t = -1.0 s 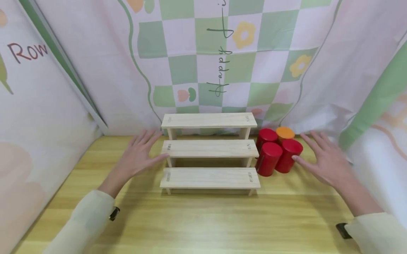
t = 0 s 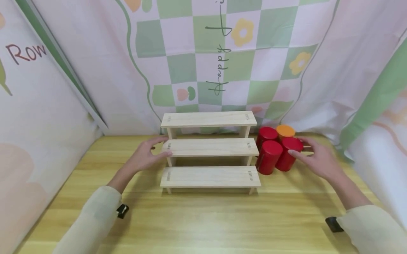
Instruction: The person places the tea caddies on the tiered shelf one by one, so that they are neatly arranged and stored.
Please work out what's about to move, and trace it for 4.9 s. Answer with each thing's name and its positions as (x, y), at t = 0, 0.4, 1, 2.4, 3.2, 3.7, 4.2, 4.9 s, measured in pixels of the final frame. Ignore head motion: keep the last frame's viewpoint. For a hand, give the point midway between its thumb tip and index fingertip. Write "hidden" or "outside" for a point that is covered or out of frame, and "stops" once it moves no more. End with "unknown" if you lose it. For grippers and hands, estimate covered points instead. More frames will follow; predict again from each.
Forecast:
red tea caddy: (289, 154) (289, 154) (293, 153) (303, 133) (284, 128) (269, 131) (260, 132) (245, 133)
right hand: (300, 144) (299, 145) (306, 142) (322, 120) (301, 113) (284, 115) (273, 118) (256, 118)

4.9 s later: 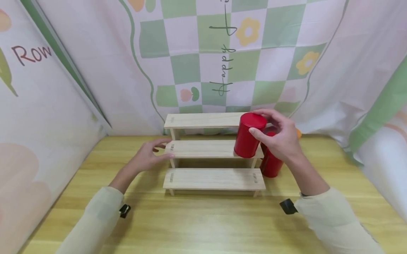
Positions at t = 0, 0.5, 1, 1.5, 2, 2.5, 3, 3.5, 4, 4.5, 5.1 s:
red tea caddy: (249, 135) (239, 135) (229, 136) (222, 137) (215, 135) (207, 136) (195, 136) (189, 135) stops
right hand: (261, 120) (252, 121) (240, 122) (232, 122) (225, 122) (216, 122) (204, 121) (197, 122) stops

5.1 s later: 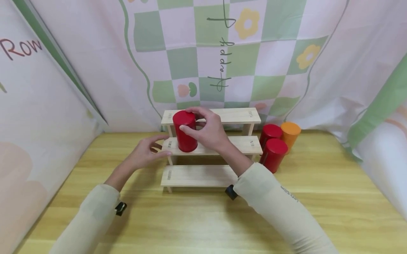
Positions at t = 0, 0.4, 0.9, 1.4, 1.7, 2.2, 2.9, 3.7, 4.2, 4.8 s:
right hand: (192, 119) (192, 119) (194, 119) (205, 119) (215, 119) (233, 121) (257, 121) (279, 129) (286, 134) (283, 143)

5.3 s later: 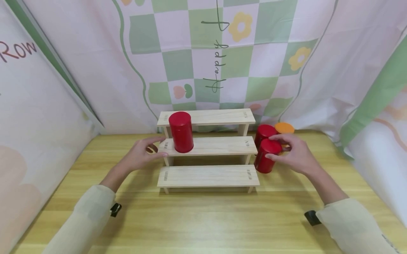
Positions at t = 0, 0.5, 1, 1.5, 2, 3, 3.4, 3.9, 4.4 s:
red tea caddy: (268, 156) (267, 156) (268, 155) (270, 151) (272, 147) (279, 133) (272, 130) (251, 128) (240, 129)
right hand: (276, 147) (276, 148) (277, 146) (280, 142) (282, 135) (291, 118) (284, 115) (265, 115) (252, 115)

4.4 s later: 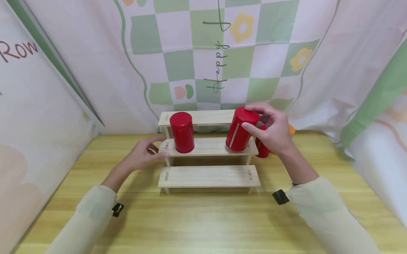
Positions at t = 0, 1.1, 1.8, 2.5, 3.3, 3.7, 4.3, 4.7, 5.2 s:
red tea caddy: (241, 129) (230, 130) stops
right hand: (253, 115) (239, 117) (236, 118) (239, 118) (273, 116) (284, 119) (286, 125) (277, 129) (272, 132)

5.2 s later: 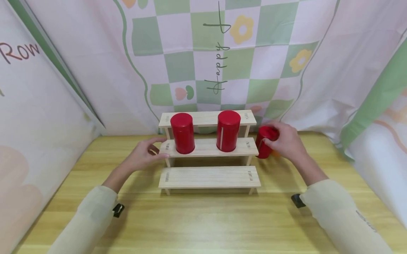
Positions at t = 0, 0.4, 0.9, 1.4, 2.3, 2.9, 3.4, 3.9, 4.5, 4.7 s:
red tea caddy: (266, 142) (264, 144) (263, 146) (264, 147) (273, 141) (275, 137) (275, 136) (281, 129) stops
right hand: (273, 132) (271, 134) (272, 136) (274, 137) (282, 131) (286, 123) (286, 122) (295, 115) stops

